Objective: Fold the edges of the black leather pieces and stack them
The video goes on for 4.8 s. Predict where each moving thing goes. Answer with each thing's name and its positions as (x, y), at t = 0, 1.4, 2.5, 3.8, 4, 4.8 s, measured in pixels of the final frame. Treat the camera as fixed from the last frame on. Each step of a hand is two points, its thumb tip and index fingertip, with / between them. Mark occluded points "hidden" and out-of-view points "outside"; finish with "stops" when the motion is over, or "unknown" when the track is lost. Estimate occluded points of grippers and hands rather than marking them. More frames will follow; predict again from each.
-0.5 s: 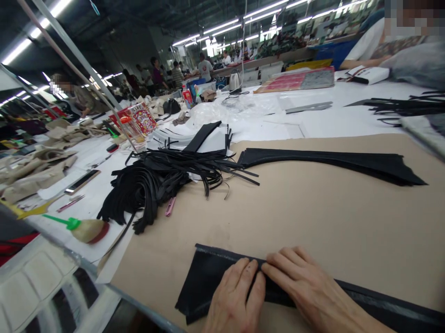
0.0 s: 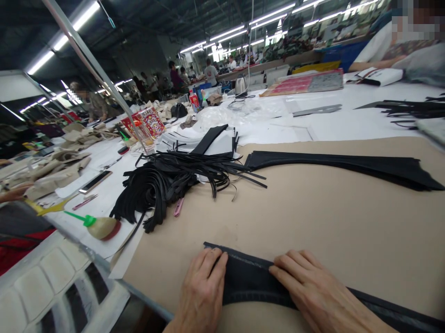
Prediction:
black arched leather piece: (313, 294) (284, 283) (312, 295) (346, 312) (356, 316) (372, 325)
left hand: (217, 270)/(227, 255) (214, 277)/(226, 257) (225, 269)/(232, 255) (301, 297)/(330, 285) (307, 298)/(339, 287) (305, 300)/(346, 293)
right hand: (293, 283)/(278, 289) (233, 252)/(228, 259) (367, 301)/(322, 277) outside/(359, 301) outside/(375, 309) outside

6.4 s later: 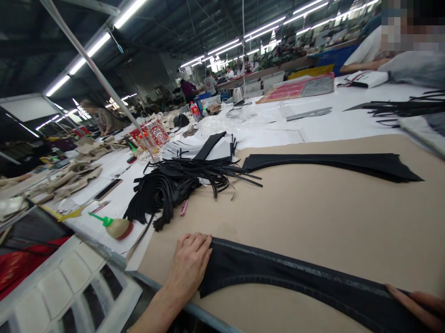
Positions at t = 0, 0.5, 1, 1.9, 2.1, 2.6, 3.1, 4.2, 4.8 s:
black arched leather piece: (292, 273) (301, 263) (291, 261) (301, 262) (303, 261) (309, 260) (307, 261) (301, 270) (296, 266)
left hand: (209, 247)/(216, 238) (210, 241)/(217, 238) (210, 245)/(214, 244) (214, 247)/(219, 250) (217, 252)/(221, 247) (210, 255)/(224, 243) (220, 257)/(234, 244) (229, 261)/(244, 243) (227, 261)/(253, 247)

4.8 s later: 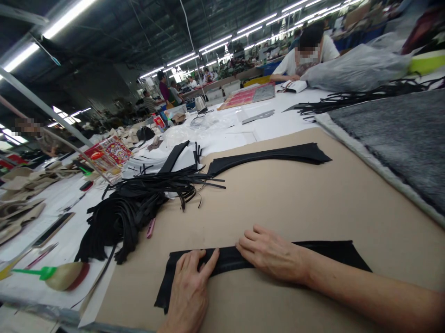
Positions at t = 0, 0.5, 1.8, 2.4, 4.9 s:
black arched leather piece: (254, 256) (256, 256) (282, 256) (293, 257) (251, 259)
left hand: (195, 272)/(218, 250) (223, 268)/(237, 244) (252, 267)/(268, 245) (251, 265)/(277, 245) (177, 263)/(173, 253)
right hand: (245, 254)/(245, 255) (246, 254)/(248, 257) (284, 254)/(284, 256) (317, 253)/(309, 254) unknown

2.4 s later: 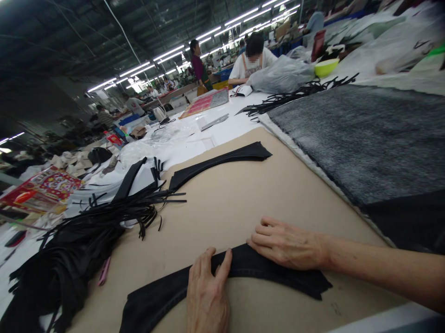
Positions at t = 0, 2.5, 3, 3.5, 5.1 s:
black arched leather piece: (229, 264) (209, 271) (207, 223) (206, 180) (231, 157)
black arched leather piece: (414, 215) hidden hidden hidden outside
left hand: (209, 279)/(230, 250) (139, 302)/(135, 291) unknown

